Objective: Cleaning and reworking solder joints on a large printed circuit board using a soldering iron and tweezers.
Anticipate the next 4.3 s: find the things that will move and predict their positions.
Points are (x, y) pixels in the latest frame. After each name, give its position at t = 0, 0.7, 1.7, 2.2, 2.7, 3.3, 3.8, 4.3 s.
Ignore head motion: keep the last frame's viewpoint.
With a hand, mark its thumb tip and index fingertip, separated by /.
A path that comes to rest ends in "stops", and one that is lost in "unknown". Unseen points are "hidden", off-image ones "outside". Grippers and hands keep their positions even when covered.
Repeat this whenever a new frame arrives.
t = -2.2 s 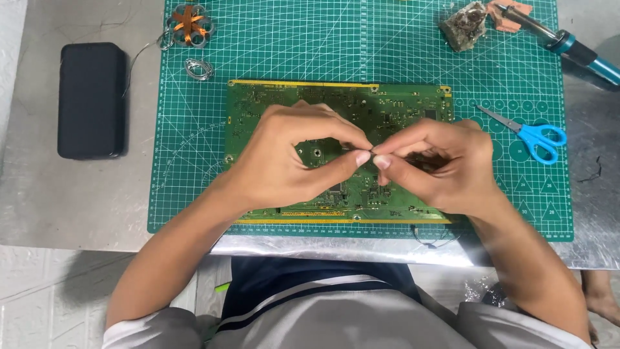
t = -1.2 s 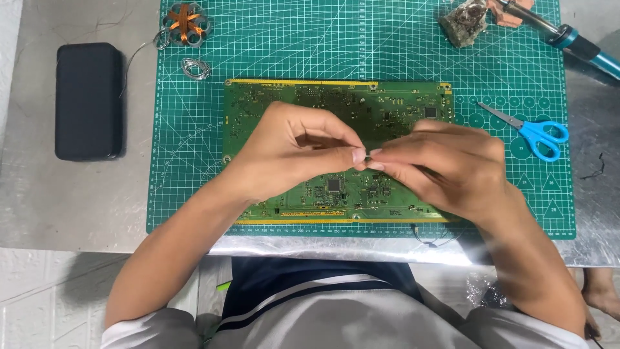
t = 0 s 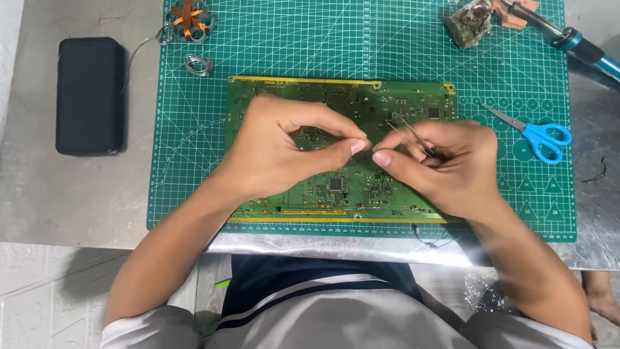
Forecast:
metal tweezers: (415, 138) (372, 150) (383, 143) (407, 128) (419, 140) stops
tiny electronic component: (370, 146) hidden hidden (347, 141) (365, 142) (364, 145) stops
left hand: (361, 148)/(363, 139) (286, 64)/(296, 81) (332, 160)/(341, 143) (347, 147)/(344, 153) (352, 146)/(361, 149) (354, 150)/(359, 152) (363, 152)/(366, 142) (361, 150)/(366, 145)
right hand: (378, 157)/(382, 146) (354, 168)/(352, 152) (361, 155)/(361, 152) (377, 140)/(375, 131) (376, 142)/(375, 135) (376, 145)/(379, 137) (376, 145)/(379, 141) (376, 147)/(379, 143)

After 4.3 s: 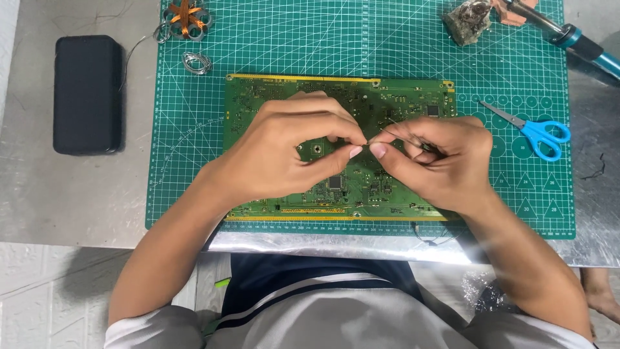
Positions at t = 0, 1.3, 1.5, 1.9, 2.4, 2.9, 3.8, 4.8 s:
metal tweezers: (417, 141) (413, 137) (413, 137) (404, 140) (405, 137) (408, 134) (406, 111) (408, 117)
tiny electronic component: (367, 144) (366, 145) (366, 145) (364, 147) (364, 146) (368, 146) (332, 112) hidden
left hand: (360, 148)/(365, 143) (361, 150)/(366, 144) (361, 149)/(365, 146) (355, 148)/(356, 152) (357, 142)/(361, 147) (362, 144)/(359, 146) (329, 117)/(331, 115) (327, 119)/(348, 125)
right hand: (375, 144)/(379, 140) (374, 143)/(378, 138) (375, 143)/(379, 138) (369, 149)/(373, 144) (370, 147)/(373, 147) (372, 147)/(375, 147) (385, 120)/(387, 124) (403, 120)/(414, 133)

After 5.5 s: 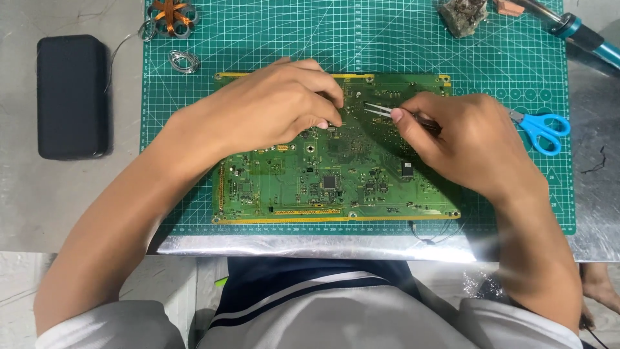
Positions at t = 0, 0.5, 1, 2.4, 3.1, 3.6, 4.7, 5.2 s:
metal tweezers: (401, 114) (396, 119) (370, 129) (362, 130) (366, 133) (377, 133) (367, 131) (370, 132)
left hand: (321, 124)/(336, 123) (319, 124)/(336, 120) (321, 122)/(332, 118) (308, 129)/(332, 124) (309, 141)/(331, 130) (325, 165)/(329, 130) (322, 166)/(329, 138) (326, 168)/(329, 137)
right hand: (399, 116)/(412, 131) (392, 123)/(402, 130) (378, 138)/(372, 125) (353, 131)/(356, 127) (365, 137)/(368, 131) (380, 140)/(379, 129) (371, 135)/(372, 131) (370, 137)/(363, 130)

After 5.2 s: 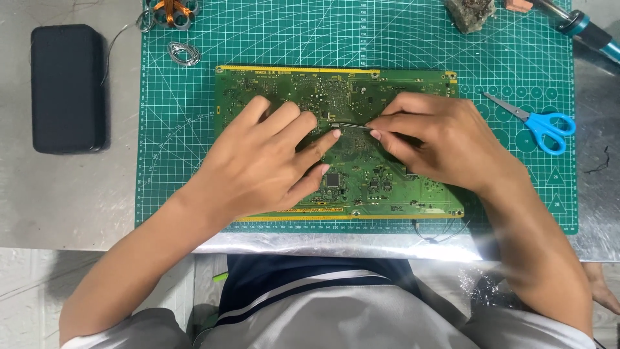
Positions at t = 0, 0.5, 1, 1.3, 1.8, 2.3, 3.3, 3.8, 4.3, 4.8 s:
metal tweezers: (376, 130) (379, 134) (379, 133) (379, 133) (373, 120) (362, 127) (363, 127) (372, 117) (380, 123) (380, 129)
left hand: (332, 166)/(334, 134) (326, 161)/(319, 133) (321, 156)/(322, 128) (320, 157)/(323, 130) (320, 157)/(326, 128) (321, 157)/(325, 128) (320, 157)/(326, 128) (314, 141)/(320, 128) (334, 130)/(323, 128) (332, 129)/(328, 127)
right hand: (376, 135)/(369, 128) (377, 143)/(370, 128) (378, 140)/(375, 128) (377, 140)/(372, 127) (376, 130)/(369, 118) (366, 130)/(362, 123) (368, 131)/(361, 123) (371, 125)/(363, 112) (375, 131)/(369, 121) (376, 134)/(371, 126)

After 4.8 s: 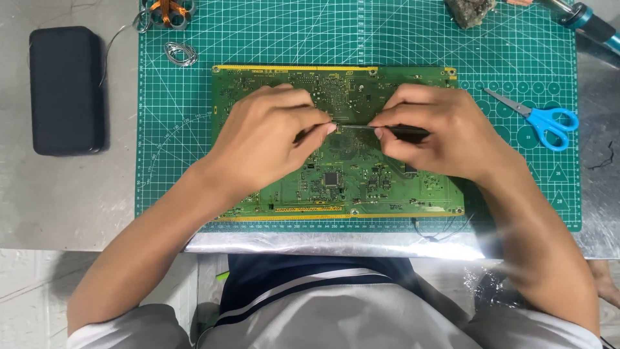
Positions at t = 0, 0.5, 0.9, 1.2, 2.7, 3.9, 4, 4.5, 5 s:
metal tweezers: (378, 127) (364, 129) (353, 126) (348, 128) (351, 127) (354, 127) (353, 127) (372, 131) (368, 129)
left hand: (329, 127)/(326, 125) (329, 125)/(335, 122) (330, 127)/(335, 124) (329, 128)/(336, 124) (331, 127)/(331, 124) (324, 126)/(323, 130) (322, 126)/(321, 131) stops
right hand: (374, 133)/(368, 125) (360, 133)/(357, 126) (354, 126)/(356, 124) (350, 131)/(350, 125) (351, 131)/(348, 122) (355, 133)/(350, 123) (352, 131)/(348, 122) (367, 136)/(362, 125) (370, 136)/(363, 125)

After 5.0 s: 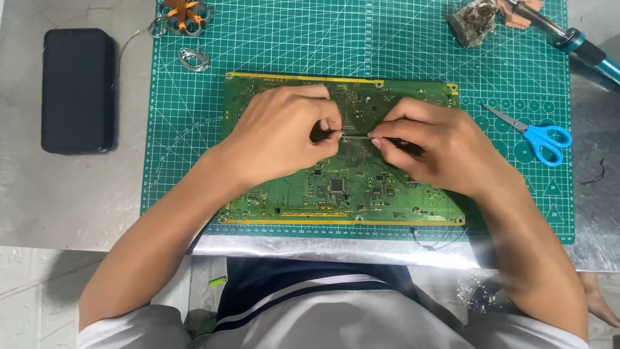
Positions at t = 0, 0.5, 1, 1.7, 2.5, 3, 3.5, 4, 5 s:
metal tweezers: (376, 139) (372, 140) (362, 145) (357, 144) (362, 142) (364, 140) (383, 130) (385, 131) (417, 114)
left hand: (327, 135)/(328, 141) (329, 136)/(331, 141) (327, 138)/(329, 142) (322, 135)/(332, 135) (331, 134)/(332, 131) (328, 135)/(328, 140) (333, 132)/(335, 136) (344, 133)/(343, 136) (344, 130)/(340, 132)
right hand: (377, 146)/(371, 135) (379, 143)/(375, 140) (374, 149)/(377, 150) (371, 156)/(373, 151) (375, 148)/(378, 147) (375, 141)/(377, 144) (387, 138)/(382, 126) (386, 139)/(382, 126) (412, 124)/(412, 108)

